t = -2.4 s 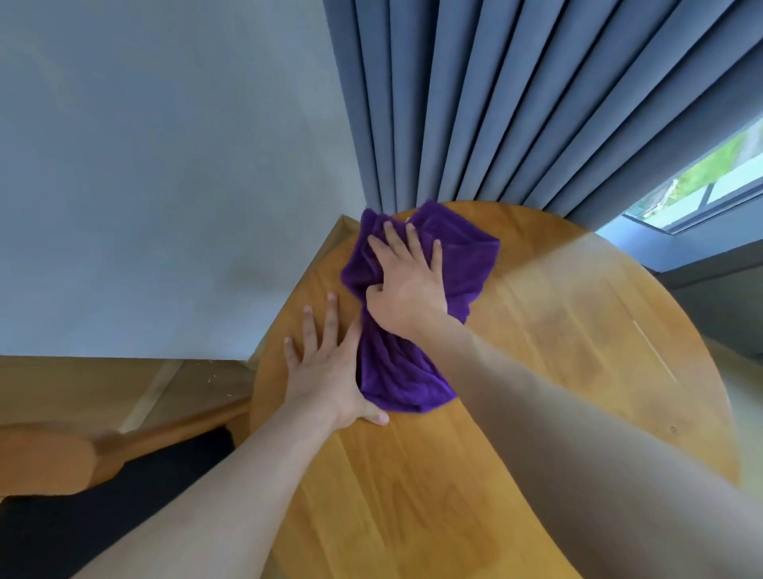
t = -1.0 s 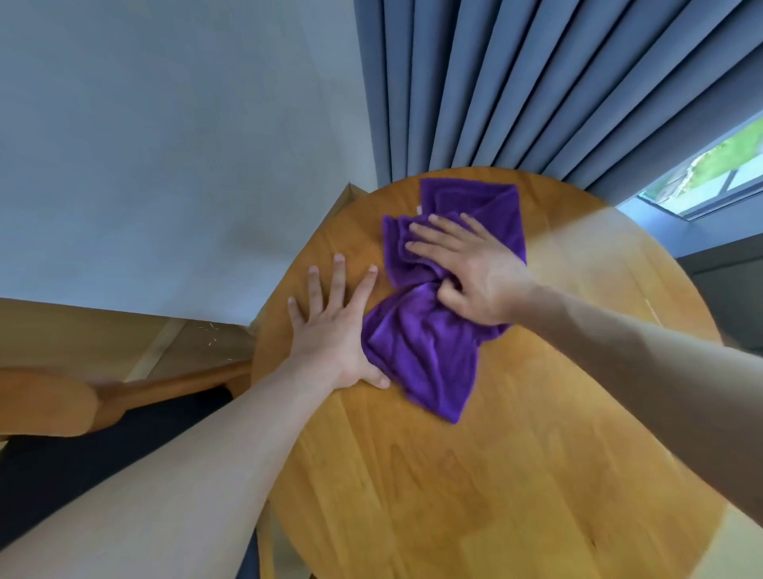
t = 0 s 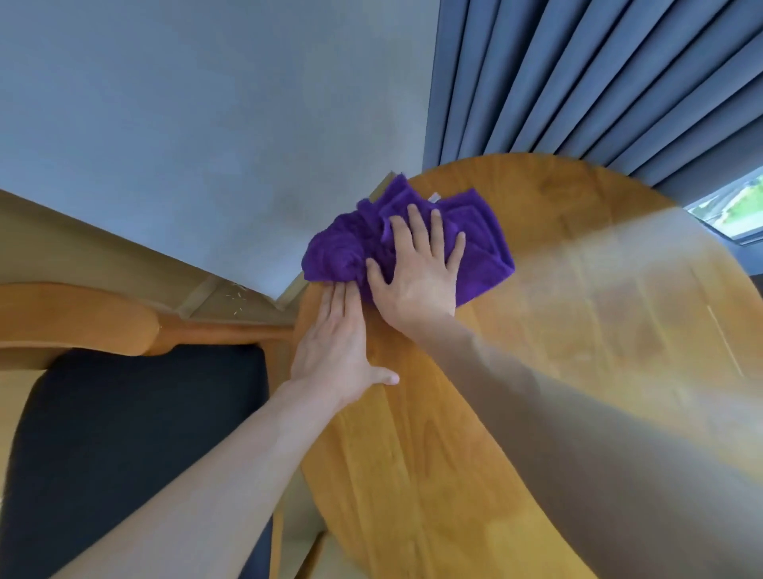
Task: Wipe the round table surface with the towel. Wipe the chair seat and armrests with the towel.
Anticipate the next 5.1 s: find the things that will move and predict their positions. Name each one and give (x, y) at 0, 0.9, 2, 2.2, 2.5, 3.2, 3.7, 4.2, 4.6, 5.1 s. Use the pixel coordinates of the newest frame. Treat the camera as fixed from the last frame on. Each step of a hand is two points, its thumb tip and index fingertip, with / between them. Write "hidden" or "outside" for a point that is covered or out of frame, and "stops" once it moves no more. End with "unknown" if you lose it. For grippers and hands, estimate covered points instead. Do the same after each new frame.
purple towel: (403, 245) (436, 427) (308, 578) (158, 538) (104, 480) (134, 484) (155, 477) (126, 434) (133, 421) (156, 426)
left hand: (407, 368)/(351, 265) (363, 420)/(332, 421) (230, 572)/(230, 554) (102, 548)/(103, 514) (46, 487)/(34, 448) (79, 513)/(43, 424) (81, 512)/(41, 426) stops
right hand: (372, 256)/(398, 217) (423, 462)/(453, 416) outside (205, 551)/(209, 561) (137, 498)/(168, 480) (102, 488)/(85, 440) (116, 473)/(95, 437) (64, 388)/(76, 350) (83, 376)/(91, 344) (107, 377)/(123, 340)

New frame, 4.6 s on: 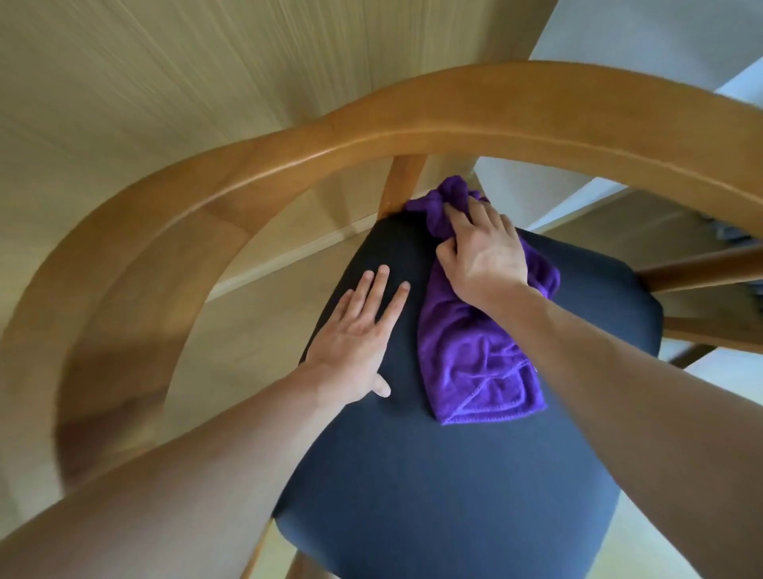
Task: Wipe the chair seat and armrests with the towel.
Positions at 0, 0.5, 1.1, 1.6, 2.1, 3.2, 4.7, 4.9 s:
purple towel: (479, 316) (514, 336) (508, 330) (528, 341) (541, 339) (559, 373) (591, 427) (607, 415)
left hand: (390, 386)/(401, 274) (390, 387)/(400, 274) (390, 385)/(401, 274) (387, 386)/(400, 275) (393, 386)/(404, 273) (437, 346)/(467, 261) (509, 359)/(573, 264) (509, 357)/(575, 263)
right hand: (449, 241)/(454, 208) (485, 255)/(505, 220) (483, 227)/(489, 221) (549, 233)/(557, 233) (555, 248)/(561, 239) (594, 294)/(598, 247) (654, 387)/(647, 342) (695, 365)/(696, 321)

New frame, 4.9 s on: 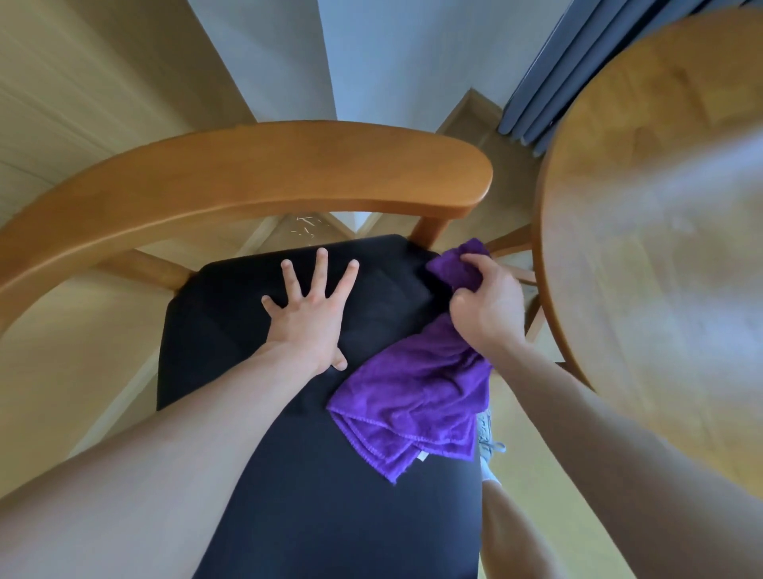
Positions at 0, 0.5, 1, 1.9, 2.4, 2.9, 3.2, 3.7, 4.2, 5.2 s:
purple towel: (427, 372) (411, 375) (423, 405) (438, 388) (441, 378) (442, 388) (438, 383) (441, 417) (436, 382) (423, 378)
left hand: (340, 363)/(349, 259) (342, 365)/(349, 257) (341, 362)/(349, 257) (337, 365)/(349, 260) (337, 365)/(347, 259) (338, 365)/(347, 259) (342, 362)/(351, 257) (345, 365)/(351, 259) (344, 366)/(348, 265) (300, 438)/(307, 320)
right hand: (466, 299)/(459, 260) (418, 325)/(405, 269) (439, 351)/(415, 326) (420, 349)/(412, 300) (420, 304)/(419, 250) (441, 293)/(439, 263) (422, 313)/(416, 262) (397, 457)/(371, 423) (372, 370)/(379, 309) (347, 380)/(350, 315)

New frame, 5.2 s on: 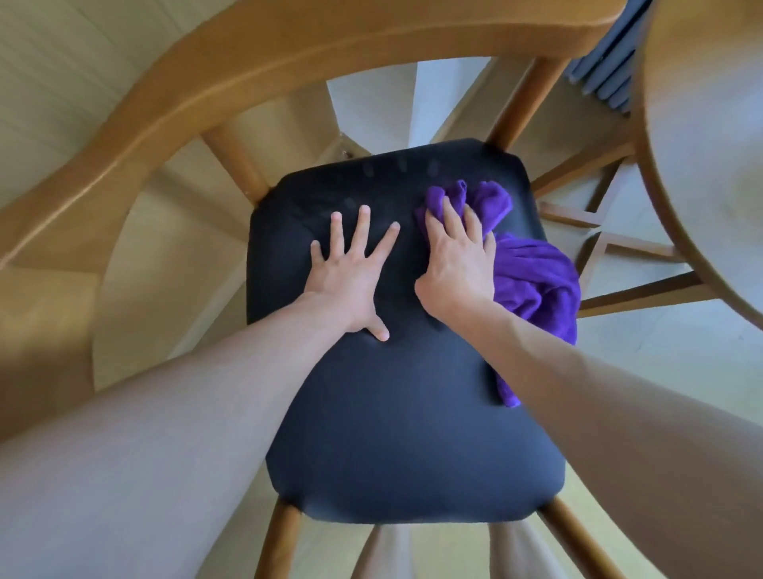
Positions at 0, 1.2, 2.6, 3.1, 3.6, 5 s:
purple towel: (510, 272) (556, 342) (563, 370) (491, 321) (472, 396) (540, 377)
left hand: (385, 338)/(390, 219) (399, 340)/(412, 229) (447, 349)/(445, 241) (406, 371)/(418, 259) (417, 377)/(419, 260) (431, 436)/(433, 315)
right hand: (430, 280)/(431, 216) (590, 357)/(539, 338) (592, 381)/(523, 333) (497, 276)/(515, 218) (506, 407)/(472, 352) (532, 420)/(509, 357)

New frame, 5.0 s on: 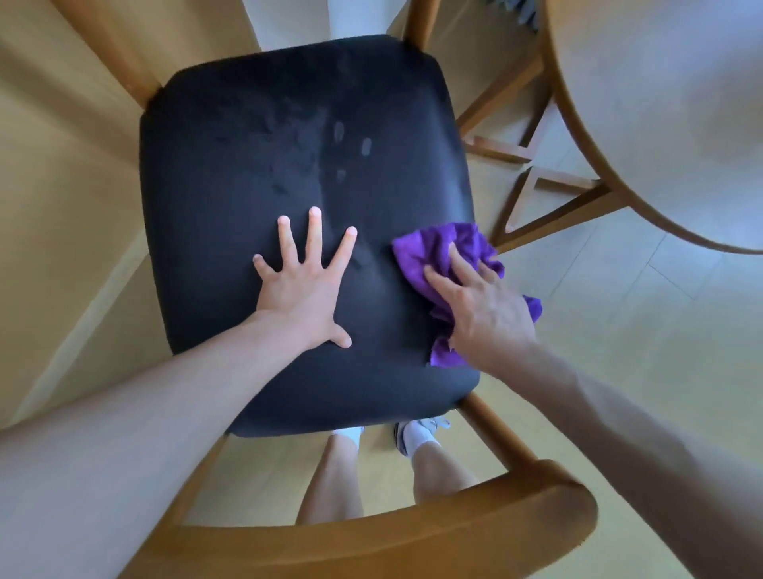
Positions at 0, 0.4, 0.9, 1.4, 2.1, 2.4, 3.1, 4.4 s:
purple towel: (455, 281) (507, 316) (479, 365) (470, 291) (499, 263) (422, 242) (451, 278) (431, 348)
left hand: (353, 345)/(349, 222) (357, 343)/(340, 222) (374, 365)/(328, 247) (397, 381)/(358, 266) (396, 378)/(355, 267) (395, 378)/(353, 266) (369, 360)/(315, 268) (364, 361)/(287, 274)
right hand: (448, 321)/(426, 263) (531, 305)/(497, 271) (515, 407)/(458, 376) (495, 342)/(452, 288) (510, 288)/(498, 232) (425, 302)/(396, 248) (472, 261)/(427, 238) (423, 363)/(401, 355)

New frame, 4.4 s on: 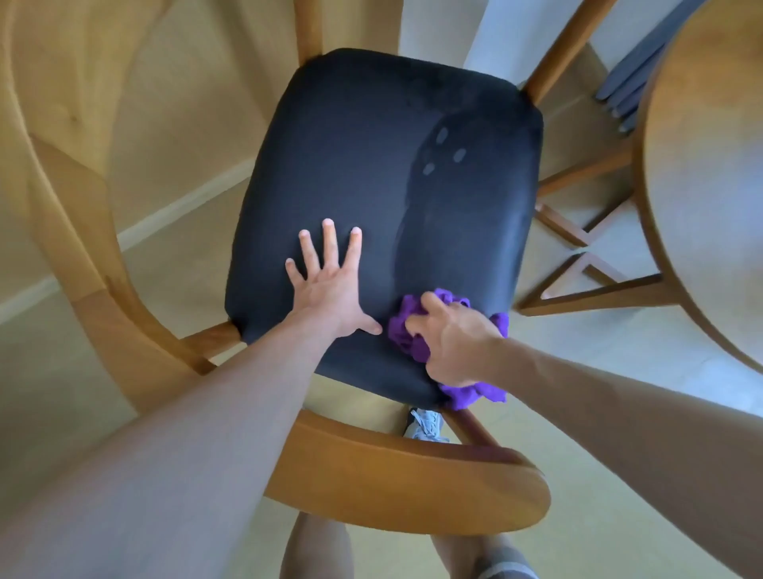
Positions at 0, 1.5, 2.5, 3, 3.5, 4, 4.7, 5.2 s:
purple towel: (444, 340) (461, 234) (437, 246) (446, 196) (435, 255) (420, 177) (407, 171) (393, 186)
left hand: (380, 330)/(350, 227) (382, 331)/(349, 227) (333, 242)/(342, 132) (333, 242)/(343, 134) (333, 245)/(341, 130) (333, 249)/(341, 133) (337, 260)/(302, 165) (331, 262)/(298, 173)
right hand: (432, 349)/(414, 337) (430, 180)/(427, 144) (385, 271)/(369, 244) (429, 139)/(444, 110) (375, 287)/(357, 265) (378, 136)/(377, 122) (371, 127)/(367, 95) (371, 161)/(358, 137)

